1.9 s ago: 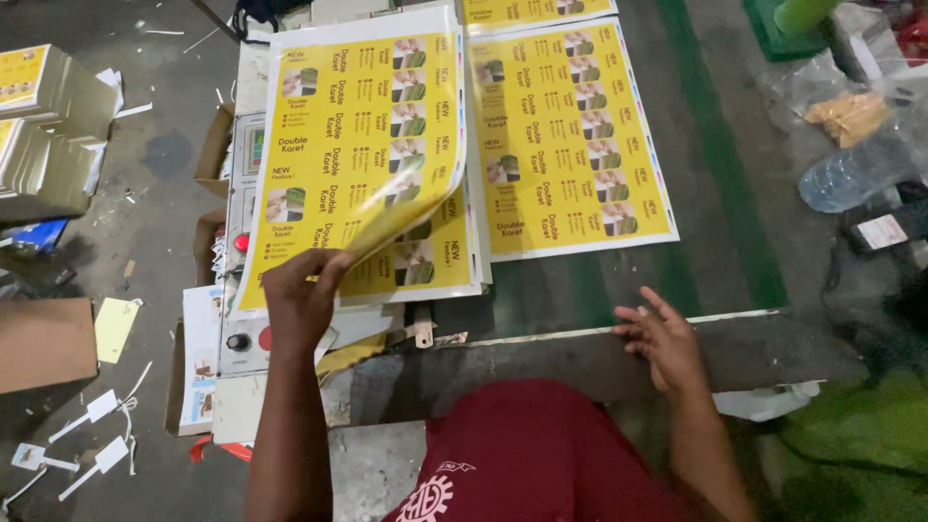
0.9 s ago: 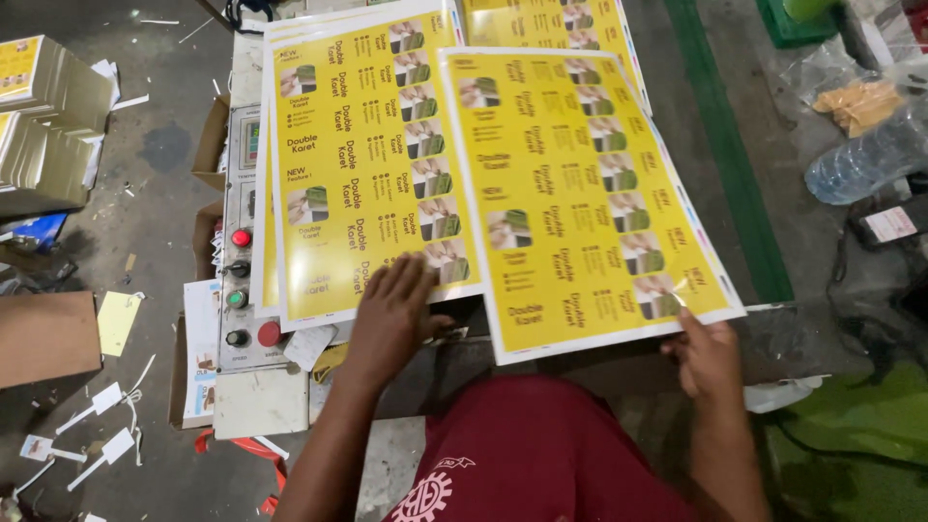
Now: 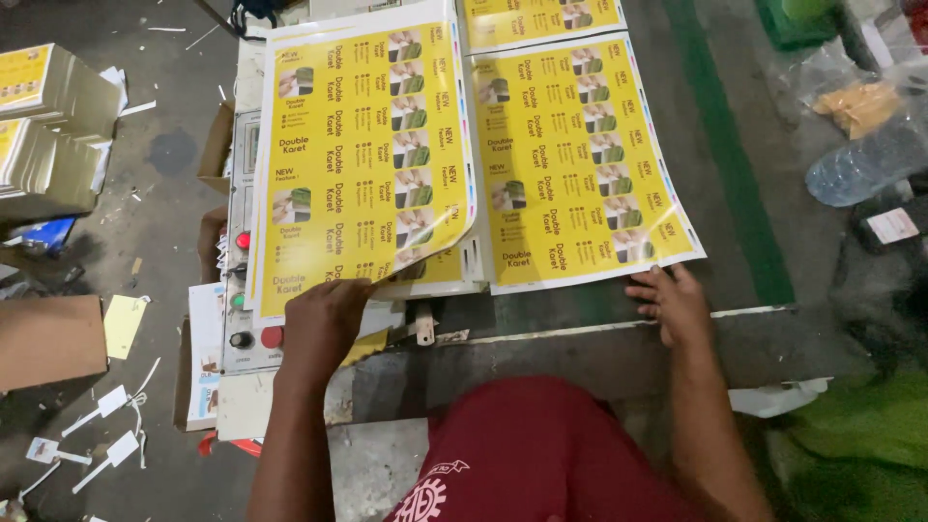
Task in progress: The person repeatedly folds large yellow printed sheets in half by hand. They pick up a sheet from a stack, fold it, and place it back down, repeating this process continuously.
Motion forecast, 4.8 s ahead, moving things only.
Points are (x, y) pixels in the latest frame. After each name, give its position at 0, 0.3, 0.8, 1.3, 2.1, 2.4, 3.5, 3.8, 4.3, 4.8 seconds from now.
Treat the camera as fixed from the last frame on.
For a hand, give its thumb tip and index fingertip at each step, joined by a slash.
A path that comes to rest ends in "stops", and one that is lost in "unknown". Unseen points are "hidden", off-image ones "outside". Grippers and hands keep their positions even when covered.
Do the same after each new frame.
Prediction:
yellow printed sheet: (580, 162) (537, 13) (537, 13) (537, 13) (537, 13) (537, 13) hidden hidden hidden hidden
yellow printed sheet: (367, 162) (353, 172) (444, 177) (595, 197) (581, 161) (545, 34) (545, 34) (545, 34) (545, 34) hidden
yellow printed sheet: hidden (418, 243) (418, 243) (418, 243) (357, 156) (382, 153) (604, 219) (595, 212) (573, 129) (573, 129)
yellow printed sheet: hidden hidden hidden hidden (430, 236) (430, 236) (361, 163) (361, 162) (356, 163) (451, 203)
left hand: (368, 291)/(367, 292) (303, 253)/(305, 264) (528, 326)/(522, 315) (420, 302)/(410, 271) (341, 263)/(341, 261) (422, 286)/(427, 276) (377, 273)/(379, 268) (379, 274)/(378, 272) (365, 275)/(368, 269) (534, 328)/(529, 313)
right hand: (658, 268)/(668, 260) (658, 297)/(662, 277) (540, 313)/(534, 298) (694, 317)/(692, 312) (650, 270)/(651, 262) (614, 293)/(612, 273) (694, 337)/(691, 333) (673, 337)/(673, 332) (650, 286)/(657, 273) (557, 306)/(548, 299)

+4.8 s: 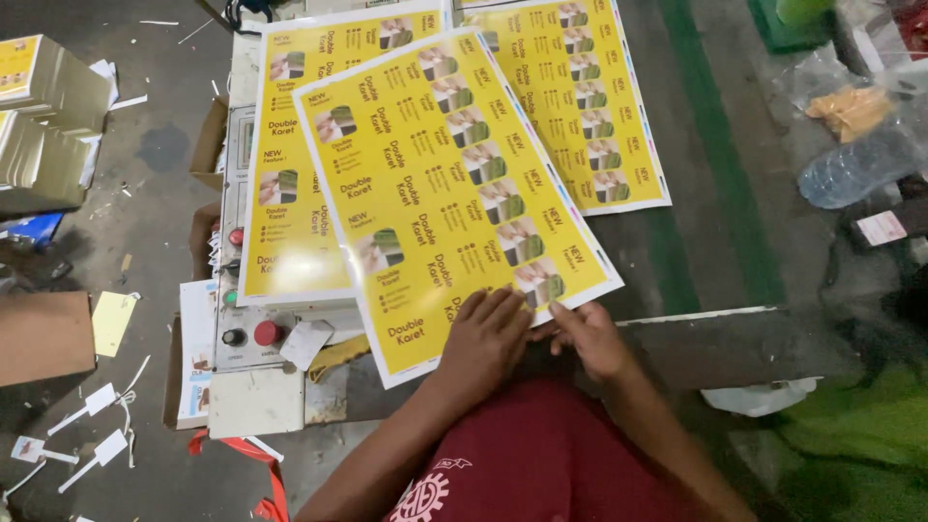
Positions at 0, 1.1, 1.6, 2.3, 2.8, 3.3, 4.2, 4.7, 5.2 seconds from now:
yellow printed sheet: (452, 203) (601, 220) (549, 44) (549, 44) (549, 44) (549, 44) hidden hidden hidden
yellow printed sheet: (297, 181) (363, 159) (359, 159) (481, 202) (592, 214) (593, 218) (547, 40) stops
yellow printed sheet: hidden hidden hidden (309, 167) (309, 167) (364, 155) (447, 195) (572, 202) (612, 222)
yellow printed sheet: hidden hidden hidden hidden hidden hidden (294, 176) (294, 176) (359, 152)
left hand: (533, 330)/(528, 314) (396, 274)/(396, 269) (385, 273)/(389, 266) (514, 324)/(511, 292) (428, 299)/(396, 258) (390, 271)/(386, 272) (532, 316)/(535, 303) (423, 306)/(409, 261) (381, 274)/(383, 264)
right hand: (555, 307)/(546, 300) (678, 337)/(676, 330) (650, 283)/(658, 273) (602, 307)/(600, 295) (705, 332)/(705, 319) (686, 330)/(689, 322) (544, 326)/(537, 303) (684, 310)/(684, 305) (703, 335)/(697, 328)

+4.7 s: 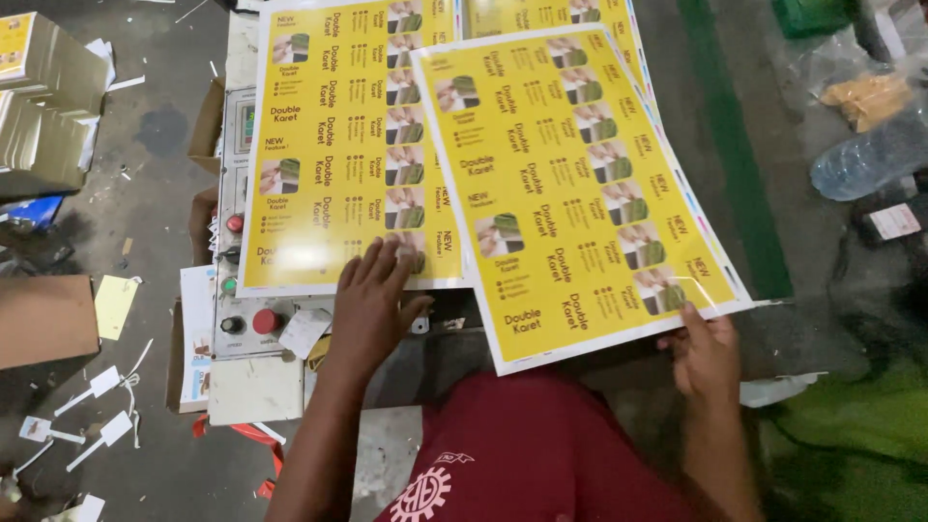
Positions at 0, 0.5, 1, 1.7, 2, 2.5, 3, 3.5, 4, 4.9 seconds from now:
yellow printed sheet: (577, 196) (618, 216) (599, 178) (563, 22) (563, 22) (563, 22) (563, 22) (563, 22) hidden hidden
yellow printed sheet: (348, 145) (360, 145) (370, 148) (440, 189) (495, 192) (616, 217) (605, 214) (587, 141) (594, 87) (594, 87)
yellow printed sheet: hidden hidden hidden (300, 163) (300, 163) (300, 163) (383, 150) (365, 163) (459, 201) (605, 216)
left hand: (425, 300)/(411, 255) (383, 269)/(385, 259) (398, 262)/(403, 258) (536, 314)/(536, 303) (486, 301)/(487, 272) (433, 291)/(416, 253) (396, 266)/(398, 259) (396, 274)/(397, 265) (559, 330)/(554, 312) (424, 281)/(413, 252)
right hand: (690, 306)/(689, 300) (709, 331)/(703, 324) (668, 284)/(667, 279) (545, 321)/(541, 302) (622, 290)/(617, 283) (716, 325)/(714, 321) (696, 330)/(693, 326) (660, 244)/(661, 239) (560, 317)/(560, 294) (692, 327)/(695, 321)

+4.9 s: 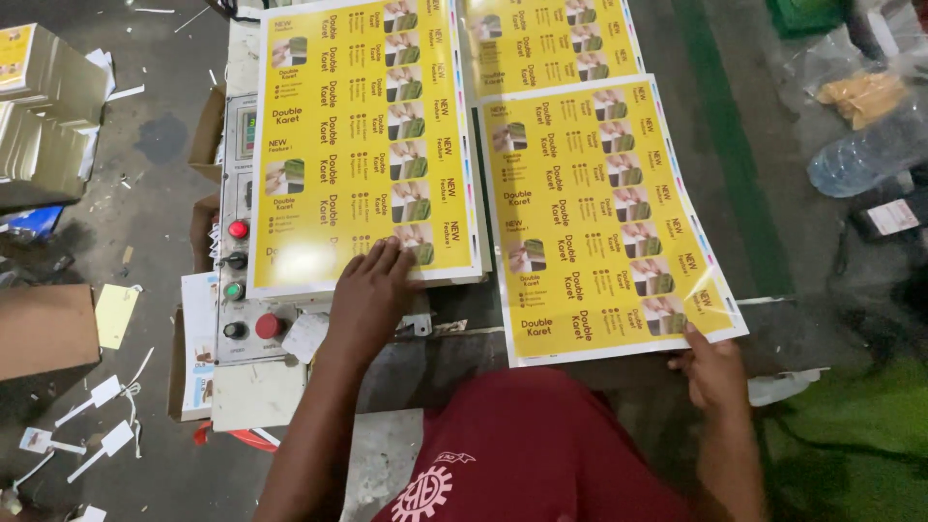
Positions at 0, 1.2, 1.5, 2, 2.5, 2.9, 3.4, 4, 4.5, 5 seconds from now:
yellow printed sheet: (602, 218) (548, 22) (548, 22) (548, 22) (548, 22) (548, 22) hidden hidden hidden hidden
yellow printed sheet: (365, 145) (478, 203) (553, 199) (611, 217) (590, 191) (552, 27) stops
yellow printed sheet: hidden (319, 156) (319, 156) (359, 146) (364, 150) (359, 154) (480, 194) (607, 206) (597, 210) (552, 21)
yellow printed sheet: hidden hidden hidden hidden hidden hidden (304, 169) (304, 169) (359, 156) (356, 163)
left hand: (422, 283)/(411, 254) (549, 341)/(546, 315) (437, 278)/(427, 242) (407, 279)/(407, 257) (400, 280)/(407, 267) (397, 284)/(405, 271) (541, 337)/(535, 313) (415, 295)/(411, 263) (401, 271)/(385, 281) (352, 260)/(355, 273)
right hand: (691, 327)/(694, 322) (576, 308)/(577, 291) (669, 298)/(671, 289) (706, 323)/(710, 317) (667, 294)/(665, 288) (654, 294)/(662, 279) (576, 305)/(576, 289) (701, 322)/(703, 313) (676, 325)/(674, 318) (669, 279)/(685, 271)

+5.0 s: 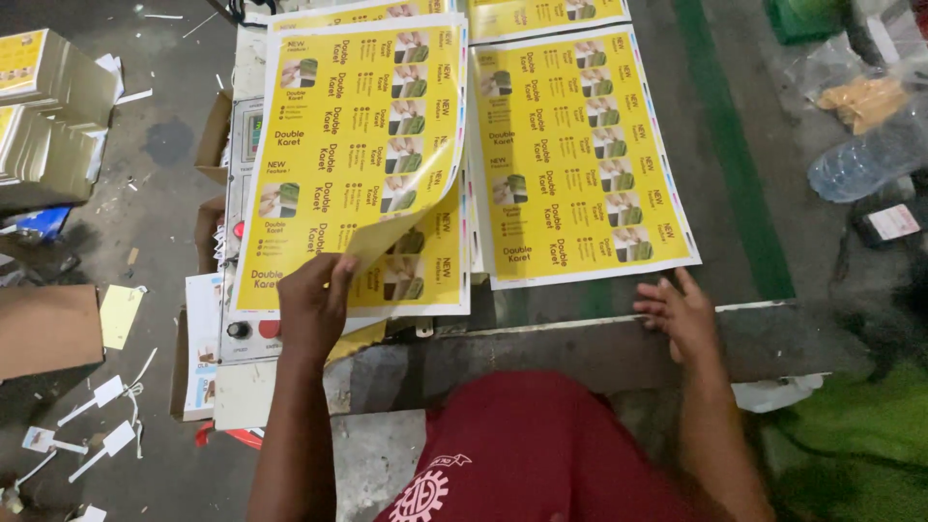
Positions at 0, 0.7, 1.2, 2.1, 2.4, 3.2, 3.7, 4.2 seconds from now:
yellow printed sheet: (355, 162) (455, 189) (591, 202) (555, 32) stops
yellow printed sheet: (420, 268) (420, 268) (420, 268) (371, 163) (417, 181) (592, 193) (604, 216) (590, 165)
yellow printed sheet: hidden hidden hidden hidden (278, 201) (278, 201) (366, 139) (364, 145)
left hand: (350, 260)/(353, 273) (546, 338)/(537, 309) (414, 311)/(409, 271) (380, 275)/(379, 271) (483, 300)/(483, 291) (440, 285)/(400, 239) (398, 262)/(400, 249) (383, 254)/(388, 252)
right hand: (667, 281)/(683, 273) (581, 301)/(571, 296) (727, 319)/(726, 302) (678, 281)/(688, 271) (587, 314)/(582, 293) (703, 317)/(701, 308) (699, 336)/(700, 327) (659, 283)/(661, 274)

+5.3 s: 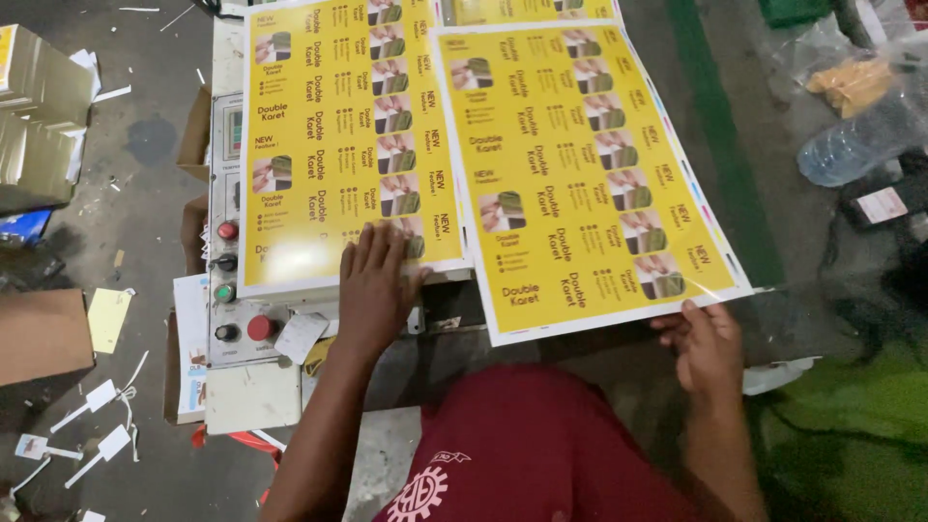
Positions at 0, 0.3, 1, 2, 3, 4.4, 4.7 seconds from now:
yellow printed sheet: (580, 181) (606, 207) (579, 161) (538, 20) (538, 20) hidden hidden
yellow printed sheet: (348, 142) (348, 142) (343, 143) (571, 197) (582, 185) (545, 32) (545, 32)
yellow printed sheet: hidden hidden (432, 239) (432, 239) (353, 150) (589, 203) (607, 217)
yellow printed sheet: hidden hidden hidden hidden (441, 243) (441, 243) (354, 142)
left hand: (427, 270)/(405, 236) (429, 285)/(398, 247) (373, 249)/(378, 249) (440, 272)/(420, 237) (390, 256)/(390, 257) (431, 286)/(402, 243) (397, 264)/(401, 257)
right hand: (689, 305)/(686, 296) (708, 327)/(705, 312) (666, 276)/(665, 266) (699, 298)/(697, 292) (671, 281)/(667, 278) (715, 311)/(711, 300) (722, 326)/(718, 319)

